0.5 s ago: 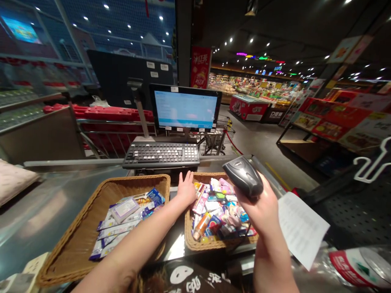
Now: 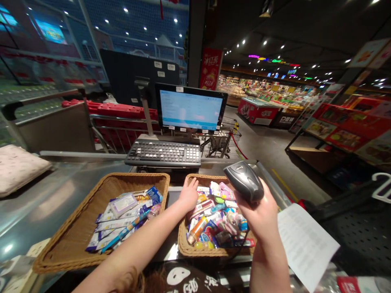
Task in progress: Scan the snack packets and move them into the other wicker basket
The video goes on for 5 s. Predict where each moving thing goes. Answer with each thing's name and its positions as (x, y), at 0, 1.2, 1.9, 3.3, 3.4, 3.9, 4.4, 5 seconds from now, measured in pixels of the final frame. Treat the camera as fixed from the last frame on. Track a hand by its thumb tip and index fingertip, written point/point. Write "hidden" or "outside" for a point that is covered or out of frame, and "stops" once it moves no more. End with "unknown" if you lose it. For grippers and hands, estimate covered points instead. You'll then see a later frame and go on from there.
black barcode scanner: (244, 181) (242, 179) (226, 172) (131, 200) (129, 202) (121, 206) (118, 207) (178, 189)
yellow snack packet: (201, 196) (210, 195) (181, 158) (119, 163) (117, 165) (111, 187) (111, 202) (113, 199)
left hand: (196, 200)/(198, 197) (202, 191)/(203, 195) (166, 158)/(171, 157) (93, 168)/(100, 165) (90, 171)/(96, 167) (88, 195)/(94, 197) (99, 206)/(104, 208) (107, 201)/(109, 203)
right hand: (237, 194)/(245, 176) (235, 191)/(241, 176) (216, 182)/(227, 166) (134, 215)/(126, 199) (134, 218)/(123, 201) (127, 224)/(117, 209) (122, 223)/(114, 206) (174, 205)/(178, 185)

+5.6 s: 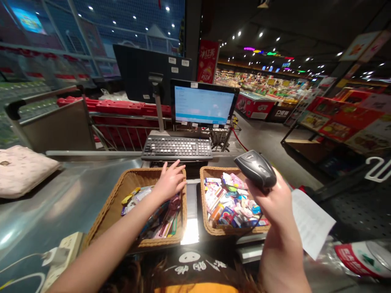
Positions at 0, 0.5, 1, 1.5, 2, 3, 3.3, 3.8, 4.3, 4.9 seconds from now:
black barcode scanner: (255, 169) (280, 169) (282, 167) (279, 171) (250, 170) (197, 186) (192, 187) (187, 185) (180, 184) (222, 172)
pink snack packet: (227, 178) (227, 178) (240, 183) (234, 185) (209, 166) (167, 153) (161, 158) (153, 175) (148, 187) (147, 186)
left hand: (186, 182)/(186, 181) (234, 185)/(232, 177) (240, 184)/(239, 181) (231, 188)/(233, 182) (203, 172)/(204, 167) (150, 163)/(151, 155) (144, 169)/(145, 161) (139, 183)/(142, 177) (138, 190)/(139, 188) (163, 173)/(166, 165)
right hand: (249, 181)/(253, 168) (273, 178)/(277, 168) (275, 177)/(280, 166) (272, 182)/(276, 170) (245, 182)/(252, 164) (202, 200)/(193, 183) (197, 201)/(190, 185) (189, 200)/(184, 185) (184, 198)/(178, 184) (218, 186)/(220, 169)

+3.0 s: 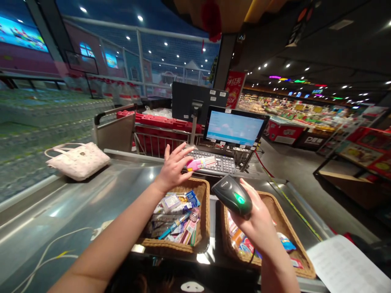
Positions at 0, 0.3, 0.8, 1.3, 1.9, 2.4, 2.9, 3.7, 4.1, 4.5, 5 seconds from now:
black barcode scanner: (232, 195) (228, 196) (222, 194) (215, 192) (255, 188) (299, 198) (318, 202) (315, 199) (316, 200) (310, 196) (272, 188)
pink snack packet: (200, 164) (194, 167) (182, 181) (174, 192) (173, 191) stops
white and blue snack packet: hidden hidden hidden hidden hidden hidden (265, 210) (266, 212) (267, 205) (265, 190) (239, 169)
left hand: (192, 169)/(193, 163) (185, 173)/(187, 167) (174, 186)/(177, 181) (169, 192)/(170, 190) (193, 181)/(196, 174) (239, 200)/(241, 188) (260, 211)/(258, 204) (261, 214)/(258, 210) (260, 207)/(260, 205) (256, 191)/(253, 189) (230, 170)/(229, 168)
right hand: (236, 210)/(230, 192) (230, 209)/(226, 194) (223, 208)/(220, 193) (217, 205)/(214, 192) (251, 200)/(253, 185) (290, 208)/(298, 193) (310, 212)/(318, 197) (309, 208)/(317, 193) (308, 209)/(316, 195) (302, 205)/(314, 189) (271, 199)/(274, 182)

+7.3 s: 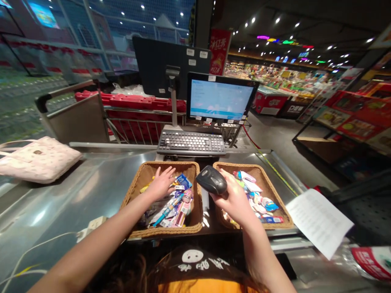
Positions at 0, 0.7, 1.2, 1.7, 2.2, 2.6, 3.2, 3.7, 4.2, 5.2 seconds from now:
black barcode scanner: (212, 181) (285, 179) (288, 179) (282, 176) (262, 168) (222, 176) (207, 183) (204, 186) (194, 193) (240, 182)
white egg-shaped snack: hidden hidden (243, 174) (240, 166) (214, 148) (188, 148) (173, 152) (167, 164) (160, 194) hidden
left hand: (175, 187)/(177, 181) (243, 168)/(239, 169) (242, 169)/(242, 171) (234, 161)/(234, 166) (205, 143)/(205, 147) (177, 144)/(178, 148) (160, 148)/(163, 152) (156, 160)/(158, 164) (154, 187)/(156, 192) (209, 189)/(206, 179)
right hand: (216, 194)/(211, 179) (280, 189)/(282, 177) (285, 188)/(286, 176) (278, 186)/(283, 173) (258, 178)/(262, 160) (227, 188)/(221, 172) (213, 196)/(203, 177) (210, 199)/(203, 183) (202, 207)/(193, 193) (239, 195)/(240, 177)

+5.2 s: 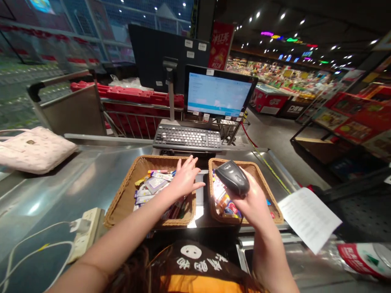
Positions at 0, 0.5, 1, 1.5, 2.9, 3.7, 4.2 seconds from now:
black barcode scanner: (232, 177) (275, 178) (275, 174) (278, 177) (224, 160) (201, 169) (193, 170)
red and pink long snack packet: (219, 190) (219, 190) (219, 190) (235, 189) (196, 141) (170, 142) (160, 153)
left hand: (203, 184)/(200, 174) (224, 196)/(225, 187) (225, 191)/(226, 188) (224, 186)/(225, 183) (181, 145)/(183, 140) (158, 148)/(159, 142) (151, 159)/(153, 152)
right hand: (230, 190)/(232, 172) (266, 187)/(276, 170) (267, 183)/(276, 167) (269, 186)/(276, 171) (225, 172)/(221, 155) (207, 181)/(197, 164) (200, 182)/(190, 170)

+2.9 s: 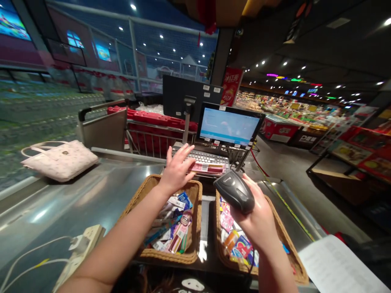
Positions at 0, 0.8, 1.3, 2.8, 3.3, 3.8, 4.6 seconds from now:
black barcode scanner: (234, 191) (210, 197) (203, 197) (221, 205) (297, 213) (307, 214) (297, 208)
red and pink long snack packet: (208, 168) (188, 167) (178, 175) (171, 216) (173, 216) stops
green snack packet: (245, 211) (245, 211) (245, 211) (245, 211) (245, 211) (244, 208) (242, 203)
left hand: (193, 170)/(195, 165) (172, 171)/(174, 165) (163, 180)/(166, 174) (175, 213)/(172, 207) (229, 216)/(229, 203) (255, 227)/(255, 210) (238, 202)/(242, 201)
right hand: (235, 204)/(232, 185) (215, 212)/(207, 192) (208, 211)/(199, 197) (224, 220)/(220, 201) (287, 224)/(292, 209) (300, 225)/(308, 205) (293, 218)/(297, 201)

